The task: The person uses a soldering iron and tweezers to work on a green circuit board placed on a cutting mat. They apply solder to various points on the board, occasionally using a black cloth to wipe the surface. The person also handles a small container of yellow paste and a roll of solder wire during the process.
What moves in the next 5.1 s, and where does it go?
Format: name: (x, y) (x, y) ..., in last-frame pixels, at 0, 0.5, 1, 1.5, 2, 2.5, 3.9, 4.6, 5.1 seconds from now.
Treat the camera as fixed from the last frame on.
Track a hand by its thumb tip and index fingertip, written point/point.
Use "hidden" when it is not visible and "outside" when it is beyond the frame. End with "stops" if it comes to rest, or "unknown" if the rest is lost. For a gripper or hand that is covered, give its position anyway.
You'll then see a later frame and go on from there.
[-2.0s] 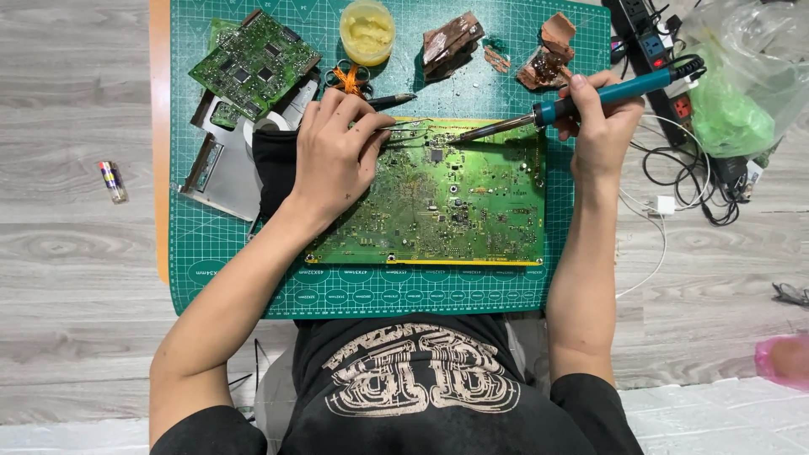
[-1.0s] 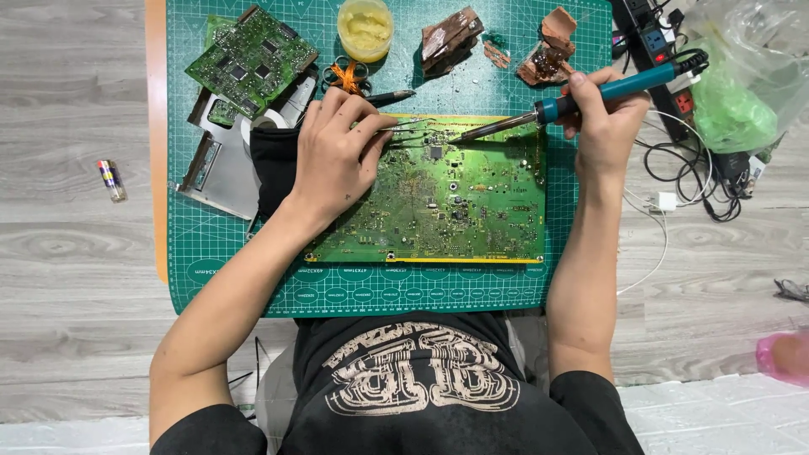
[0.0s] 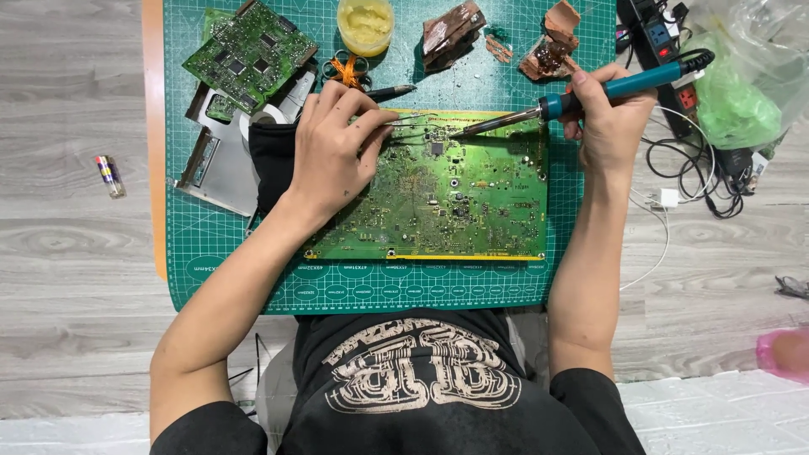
teal soldering iron: (561, 104) (562, 102) (574, 98) stops
curved metal tweezers: (397, 120) (398, 122) (404, 128) (414, 131) (415, 130) (414, 132) (377, 93) (376, 93) (400, 121)
left hand: (390, 122)/(391, 113) (392, 123)/(395, 114) (398, 128)/(400, 116) (395, 132)/(411, 121) (393, 131)/(408, 122) (391, 132)/(407, 123) (350, 93)/(365, 89) (346, 92)/(364, 85) (389, 120)/(395, 110)
right hand: (576, 69)/(580, 95) (576, 68)/(579, 91) (589, 65)/(592, 92) (595, 64)/(596, 90) stops

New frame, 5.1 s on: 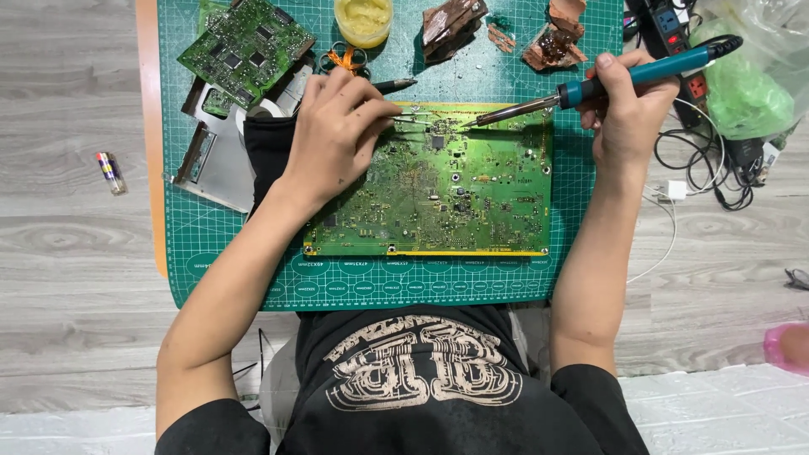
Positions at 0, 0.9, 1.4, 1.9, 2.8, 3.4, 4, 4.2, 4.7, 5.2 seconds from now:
teal soldering iron: (582, 91) (566, 94) (566, 93) (566, 94) (567, 95) (565, 94) (567, 94) (568, 94) (566, 94) (573, 92)
left hand: (388, 114)/(394, 104) (398, 122)/(403, 113) (395, 125)/(405, 115) (396, 124)/(406, 115) (401, 123)/(404, 115) (400, 121)/(403, 114) (395, 122)/(402, 114) (396, 122)/(401, 115) (395, 121)/(399, 115) (400, 125)/(404, 118)
right hand: (601, 56)/(605, 83) (581, 59)/(584, 83) (580, 59)/(583, 83) (582, 58)/(584, 85) (583, 57)/(583, 86) (580, 57)/(584, 83) (584, 56)/(585, 81) (585, 57)/(587, 81) (582, 57)/(585, 84) (590, 56)/(592, 80)

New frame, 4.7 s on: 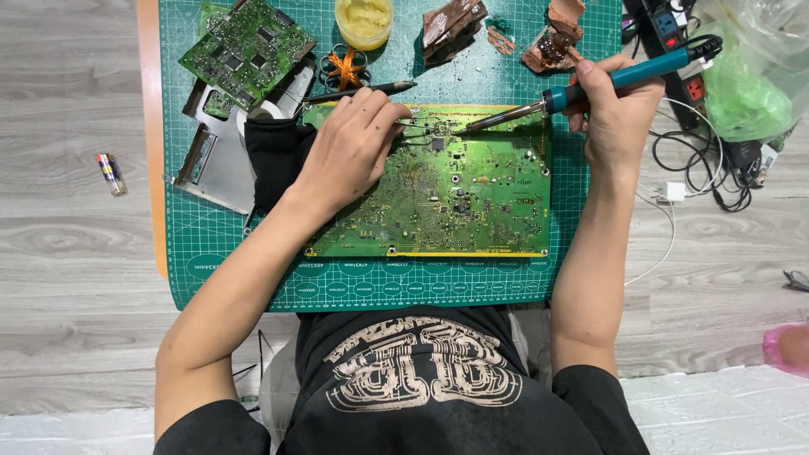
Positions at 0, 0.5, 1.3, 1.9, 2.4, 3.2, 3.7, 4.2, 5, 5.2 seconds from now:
curved metal tweezers: (407, 121) (411, 124) (412, 126) (423, 132) (425, 136) (389, 90) (382, 88) (374, 85) (392, 92) (405, 115)
left hand: (395, 123)/(400, 116) (401, 126)/(404, 119) (401, 129)/(406, 119) (416, 133)/(417, 124) (408, 135)/(417, 130) (373, 92)/(381, 84) (356, 91)/(376, 76) (351, 78)/(368, 71) (386, 95)/(386, 88) (401, 115)/(401, 106)
right hand: (582, 60)/(584, 86) (589, 59)/(591, 82) (583, 60)/(587, 86) (589, 61)/(594, 85) (592, 60)/(595, 85) (592, 62)/(594, 85) (589, 61)/(594, 85) (589, 61)/(594, 85) (599, 58)/(602, 84) (591, 60)/(592, 85)

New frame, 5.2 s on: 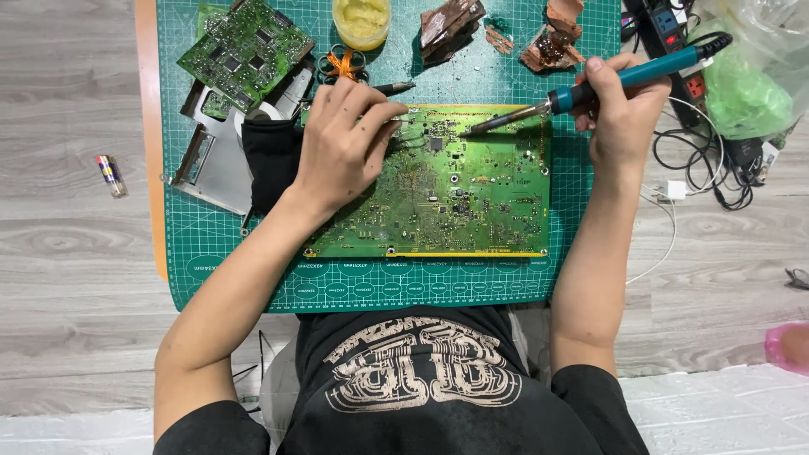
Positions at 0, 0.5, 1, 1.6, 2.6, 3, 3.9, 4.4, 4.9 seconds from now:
curved metal tweezers: (403, 116) (405, 119) (407, 120) (407, 120) (410, 121) (414, 125) stops
left hand: (399, 116)/(398, 107) (398, 119)/(399, 110) (401, 120)/(401, 110) (400, 120)/(400, 111) (404, 124)/(404, 112) (411, 129)/(411, 115) (406, 129)/(413, 123) stops

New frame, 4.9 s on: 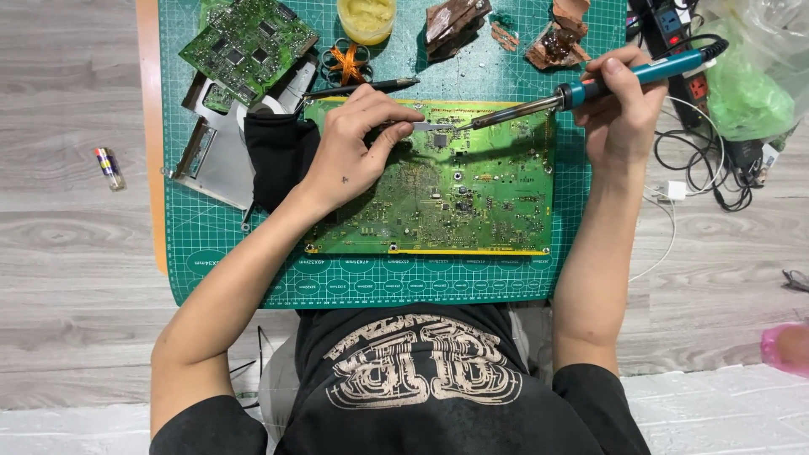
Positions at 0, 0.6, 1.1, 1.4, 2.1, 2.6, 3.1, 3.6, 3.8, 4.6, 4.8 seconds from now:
curved metal tweezers: (418, 125) (418, 125) (417, 125) (414, 123) (381, 82) (387, 90) (402, 100) (405, 116) (414, 126) stops
left hand: (412, 124)/(421, 120) (410, 125)/(421, 120) (409, 123)/(419, 117) (407, 122)/(417, 117) (357, 88)/(372, 67) (375, 90)/(388, 80) (389, 113)/(399, 103) (402, 121)/(409, 109) (408, 128)/(413, 111) stops
right hand: (606, 62)/(597, 72) (600, 69)/(594, 65) (607, 73)/(597, 61) (609, 70)/(600, 60) (619, 66)/(610, 58) (618, 65)/(608, 60) (604, 65)/(597, 72) (596, 62)/(597, 81) (595, 63)/(597, 79) (591, 62)/(594, 80) (587, 63)/(591, 83)

